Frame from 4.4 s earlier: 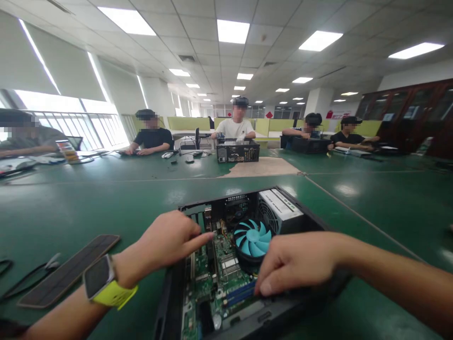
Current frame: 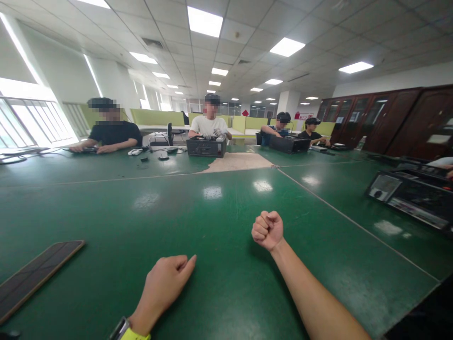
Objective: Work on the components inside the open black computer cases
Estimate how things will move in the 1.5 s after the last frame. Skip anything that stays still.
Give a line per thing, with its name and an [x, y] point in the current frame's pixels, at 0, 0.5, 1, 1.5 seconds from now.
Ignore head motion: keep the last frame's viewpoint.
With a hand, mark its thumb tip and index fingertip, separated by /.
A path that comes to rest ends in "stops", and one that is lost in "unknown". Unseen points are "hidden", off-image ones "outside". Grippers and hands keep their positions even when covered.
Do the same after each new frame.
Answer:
left hand: [195, 258]/[178, 278] [209, 266]/[198, 282] outside/[315, 333] outside
right hand: [268, 215]/[271, 227] [293, 208]/[294, 220] [360, 208]/[346, 220] [360, 213]/[337, 226]

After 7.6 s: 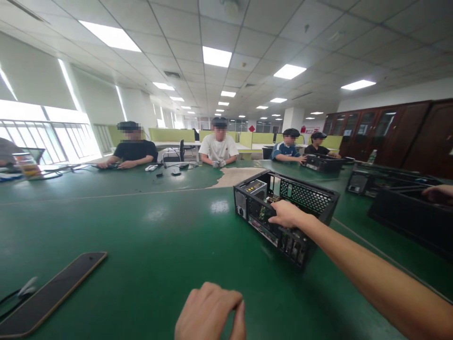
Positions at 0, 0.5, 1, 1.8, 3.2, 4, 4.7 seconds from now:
black computer case with mesh panels and loose memory stick: [285, 215] [260, 224] [235, 257] [235, 254] [235, 247] stops
right hand: [271, 220]/[273, 214] [266, 269]/[263, 265] [265, 338]/[258, 329] [260, 328]/[257, 315] [250, 265]/[258, 249] stops

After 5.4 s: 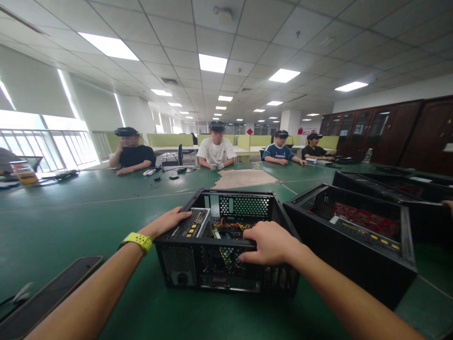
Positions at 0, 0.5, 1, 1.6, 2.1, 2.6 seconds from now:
black computer case with mesh panels and loose memory stick: [228, 244] [228, 244] [228, 244] [230, 243] [220, 189] [222, 169]
left hand: [194, 212]/[192, 214] [194, 212]/[192, 214] [194, 212]/[192, 214] [185, 221]/[185, 205] [207, 221]/[210, 204] [206, 228]/[209, 210]
right hand: [241, 259]/[250, 247] [241, 259]/[250, 247] [242, 260]/[250, 247] [237, 262]/[235, 237] [230, 199]/[229, 187] [273, 193]/[279, 188]

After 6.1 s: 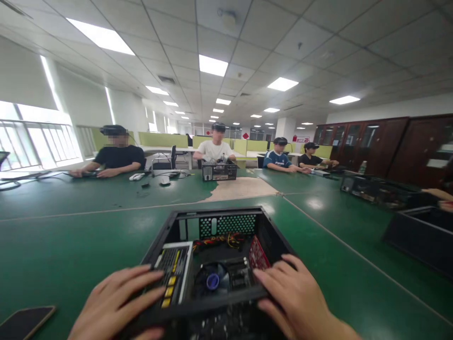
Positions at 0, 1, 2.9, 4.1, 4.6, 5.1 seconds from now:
black computer case with red card: [212, 279] [221, 180] stops
left hand: [167, 286]/[172, 259] [312, 282]/[299, 238] [225, 307]/[229, 300] [220, 307]/[224, 302] [224, 307]/[225, 298] [245, 294]/[235, 290]
right hand: [253, 269]/[248, 249] [311, 209]/[310, 210] [249, 282]/[243, 277] [243, 288]/[247, 288] [242, 286]/[253, 285] [245, 292]/[241, 282]

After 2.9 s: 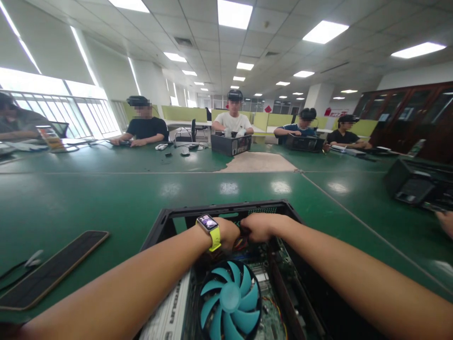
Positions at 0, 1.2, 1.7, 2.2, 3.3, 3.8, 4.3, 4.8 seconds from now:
black computer case with teal fan and white power supply: [234, 279] [234, 279] [234, 279] [234, 279] [234, 279] [236, 284] [229, 219] [222, 150]
left hand: [227, 256]/[231, 252] [223, 256]/[227, 253] [226, 256]/[228, 250] [246, 250]/[238, 246] [225, 254]/[228, 246] [236, 296]/[239, 259] unknown
right hand: [251, 241]/[246, 237] [244, 245]/[249, 246] [245, 244]/[255, 245] [246, 248]/[244, 240] [255, 254]/[247, 249] outside/[244, 304] [234, 243]/[238, 231] [237, 163]/[241, 154]

